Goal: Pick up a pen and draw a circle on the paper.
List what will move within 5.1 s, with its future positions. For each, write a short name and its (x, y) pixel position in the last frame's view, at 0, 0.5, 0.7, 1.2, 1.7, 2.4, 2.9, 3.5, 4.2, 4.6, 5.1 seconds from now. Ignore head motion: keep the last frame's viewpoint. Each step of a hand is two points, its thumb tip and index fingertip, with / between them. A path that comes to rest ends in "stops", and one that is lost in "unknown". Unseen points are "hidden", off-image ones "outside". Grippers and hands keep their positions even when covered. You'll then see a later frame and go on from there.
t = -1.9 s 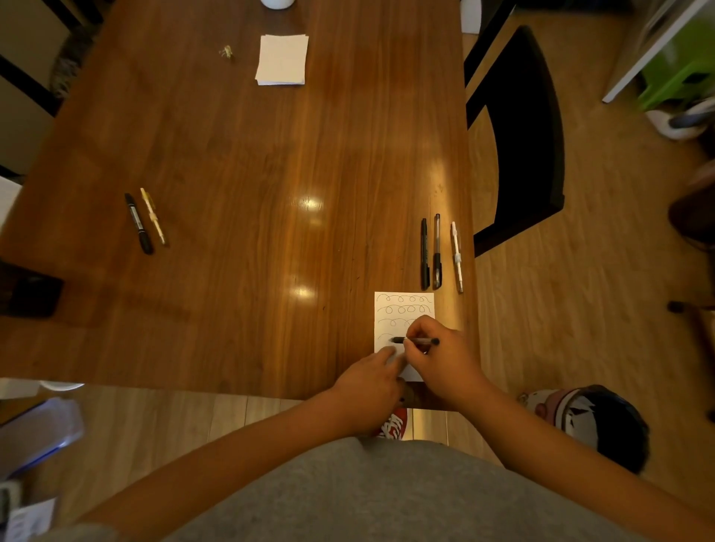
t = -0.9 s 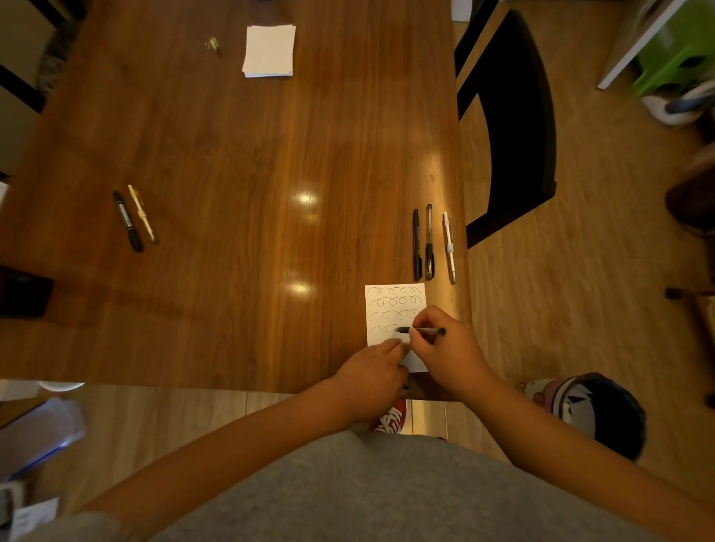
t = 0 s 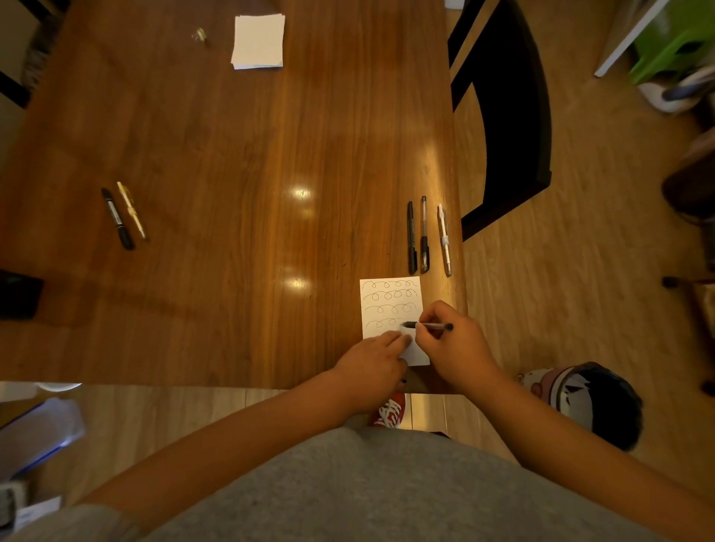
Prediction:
clear gel pen with black grip: (428, 325) (440, 319) (444, 323) (447, 319) (478, 316) (473, 326) (427, 268) (395, 240) stops
left hand: (406, 379)/(403, 361) (409, 383)/(405, 362) (411, 382)/(407, 362) (413, 379)/(409, 359) (420, 370)/(414, 352) (428, 349)/(423, 340) (392, 300)/(401, 315) (335, 308)/(337, 262) (326, 305)/(333, 268) (317, 296)/(320, 290) (255, 374)/(256, 373)
right hand: (416, 325)/(418, 324) (429, 320)/(430, 319) (432, 322)/(434, 323) (433, 319)/(435, 318) (467, 314)/(466, 313) (473, 322)/(466, 330) (421, 265)/(412, 275) (388, 231)/(396, 241) (388, 224)/(399, 236) (388, 287)/(394, 293) (333, 342)/(339, 349)

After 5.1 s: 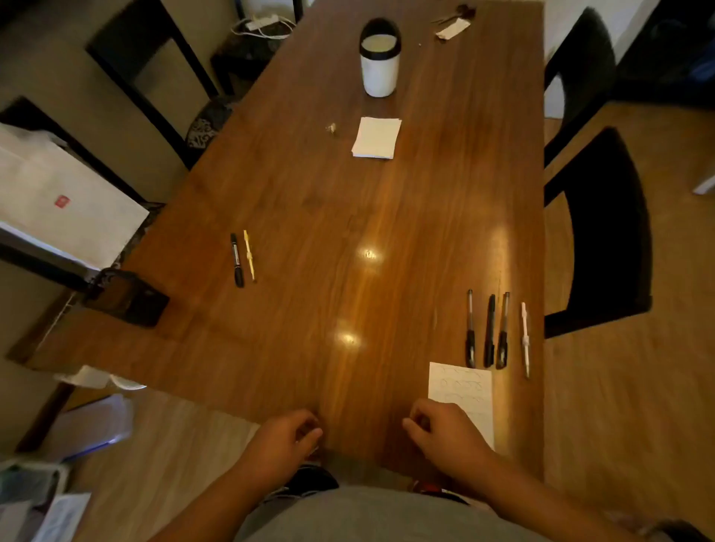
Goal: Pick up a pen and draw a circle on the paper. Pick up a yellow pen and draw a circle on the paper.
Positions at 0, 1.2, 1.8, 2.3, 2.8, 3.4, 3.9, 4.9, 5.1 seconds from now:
yellow pen: (249, 256) (249, 252) (265, 279) (346, 380) (470, 408) (513, 417) (478, 432) (480, 436) (480, 441)
left hand: (321, 431)/(322, 430) (225, 334)/(230, 297) (223, 335)/(230, 299) (238, 356)/(241, 354) (347, 393)/(340, 389) (429, 467)/(431, 442) (437, 488)/(449, 450) (438, 492)/(454, 452) (446, 488)/(455, 453)
right hand: (401, 419)/(406, 428) (243, 243)/(253, 245) (256, 262)/(263, 270) (368, 332)/(342, 357) (483, 361)/(464, 386) (499, 376)/(486, 384) (460, 429)/(466, 428) (462, 433)/(470, 435) (462, 439)/(470, 440)

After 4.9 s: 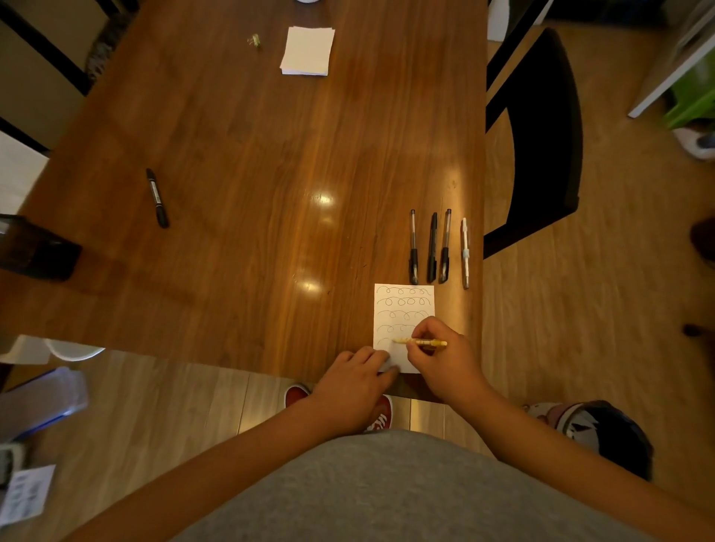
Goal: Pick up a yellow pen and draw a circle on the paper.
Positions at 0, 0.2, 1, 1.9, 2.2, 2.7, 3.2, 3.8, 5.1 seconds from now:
yellow pen: (421, 342) (421, 347) (432, 342) (433, 339) (446, 341) (441, 345) (459, 348) (462, 348) (418, 259)
left hand: (385, 398)/(399, 362) (392, 393)/(400, 362) (409, 396)/(413, 365) (409, 393)/(427, 359) (409, 392)/(426, 361) (415, 399)/(429, 361) (419, 398)/(432, 363) (416, 401)/(429, 365) (346, 283)/(345, 247)
right hand: (405, 343)/(411, 342) (405, 348)/(411, 347) (416, 343)/(421, 338) (419, 340)/(423, 336) (431, 342)/(436, 340) (427, 345)/(431, 341) (443, 347)/(450, 348) (447, 346)/(453, 348) (431, 211)/(414, 232)

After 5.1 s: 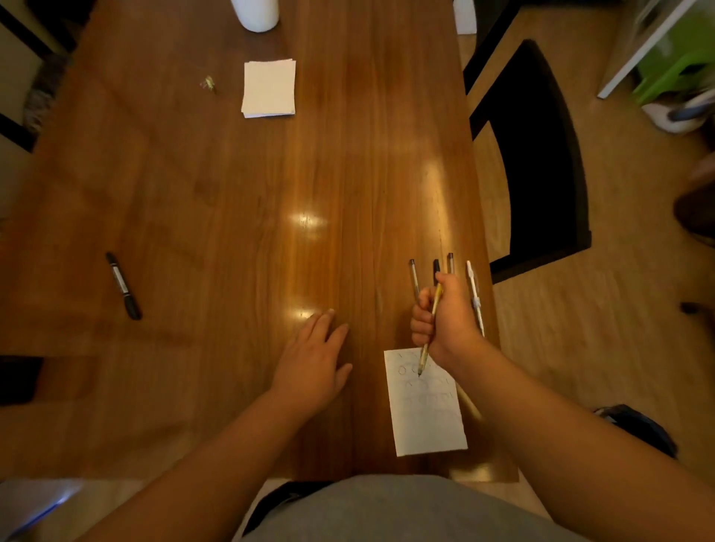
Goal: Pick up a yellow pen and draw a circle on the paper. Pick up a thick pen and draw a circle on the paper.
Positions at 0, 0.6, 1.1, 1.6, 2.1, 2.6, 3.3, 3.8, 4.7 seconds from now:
yellow pen: (430, 327) (381, 272) (397, 305) stops
thick black marker: (124, 286) (124, 286) (124, 286) (124, 286) (124, 286) (124, 286) (119, 280) (157, 334) (307, 435)
left hand: (353, 360)/(346, 317) (341, 347)/(333, 307) (341, 346)/(334, 306) (318, 381)/(312, 364) (212, 469)/(214, 467) (83, 431)/(94, 423) (99, 409)/(101, 360) (95, 407)/(102, 361) (263, 452)/(272, 428)
right hand: (438, 273)/(425, 305) (378, 265)/(379, 269) (387, 274)/(393, 280) (403, 316)/(400, 324) (324, 426)/(326, 436) (182, 407)/(185, 419) (107, 285)/(127, 280) (145, 347)/(155, 348) (303, 426)/(297, 432)

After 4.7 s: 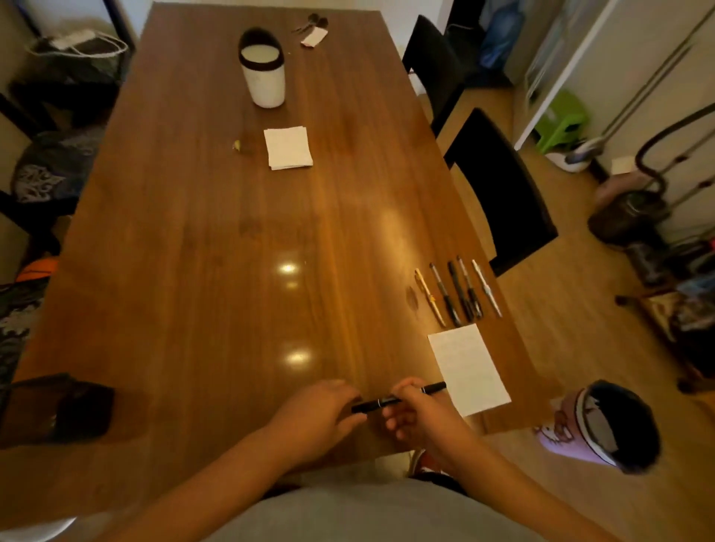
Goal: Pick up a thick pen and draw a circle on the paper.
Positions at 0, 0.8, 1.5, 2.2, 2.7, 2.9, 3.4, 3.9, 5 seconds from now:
thick black marker: (393, 399) (513, 394) (539, 351) (496, 392) (495, 389) (501, 386) (503, 393) (509, 381) (522, 378)
left hand: (368, 411)/(365, 397) (510, 417)/(499, 417) (445, 401)/(445, 418) (475, 455)/(458, 440) (480, 452)/(462, 436) (485, 447)/(469, 434) (484, 457)/(470, 441) (492, 455)/(478, 438) (509, 450)/(494, 436)
right hand: (391, 389)/(386, 397) (510, 383)/(511, 398) (534, 343)/(533, 354) (489, 393)/(492, 392) (489, 389)/(492, 387) (497, 387)/(498, 385) (498, 393)/(500, 392) (506, 382)/(506, 380) (519, 376)/(519, 378)

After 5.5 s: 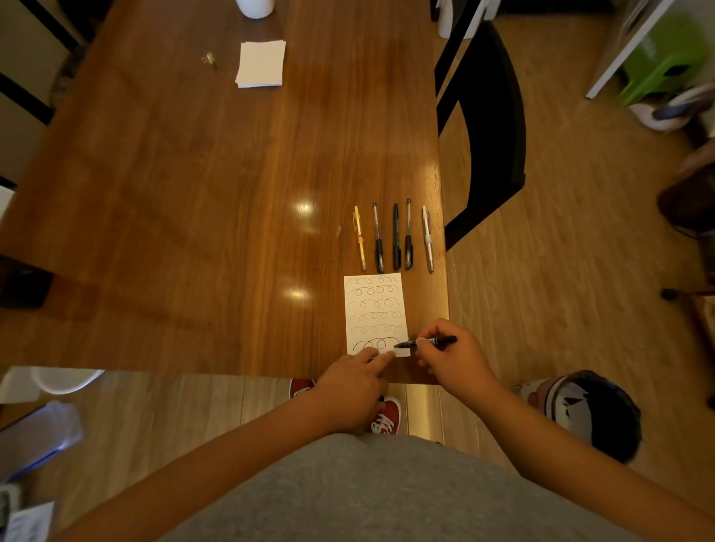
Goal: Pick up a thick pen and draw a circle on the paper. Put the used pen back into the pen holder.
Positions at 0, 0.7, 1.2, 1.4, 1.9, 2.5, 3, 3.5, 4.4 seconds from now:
thick black marker: (426, 342) (439, 343) (467, 342) (465, 345) (430, 338) (380, 264) (333, 241) (334, 241) (335, 230)
left hand: (389, 400)/(383, 386) (393, 396)/(385, 383) (402, 375)/(396, 370) (407, 371)/(400, 364) (408, 357)/(401, 352) (350, 282)/(358, 301) (303, 277)/(301, 278) (304, 275)/(293, 279) (368, 224)/(355, 235)
right hand: (419, 339)/(417, 341) (433, 338)/(430, 341) (465, 336)/(457, 343) (460, 334)/(455, 343) (428, 330)/(422, 337) (370, 259)/(362, 270) (323, 228)/(337, 238) (323, 223)/(339, 241) (425, 230)/(433, 232)

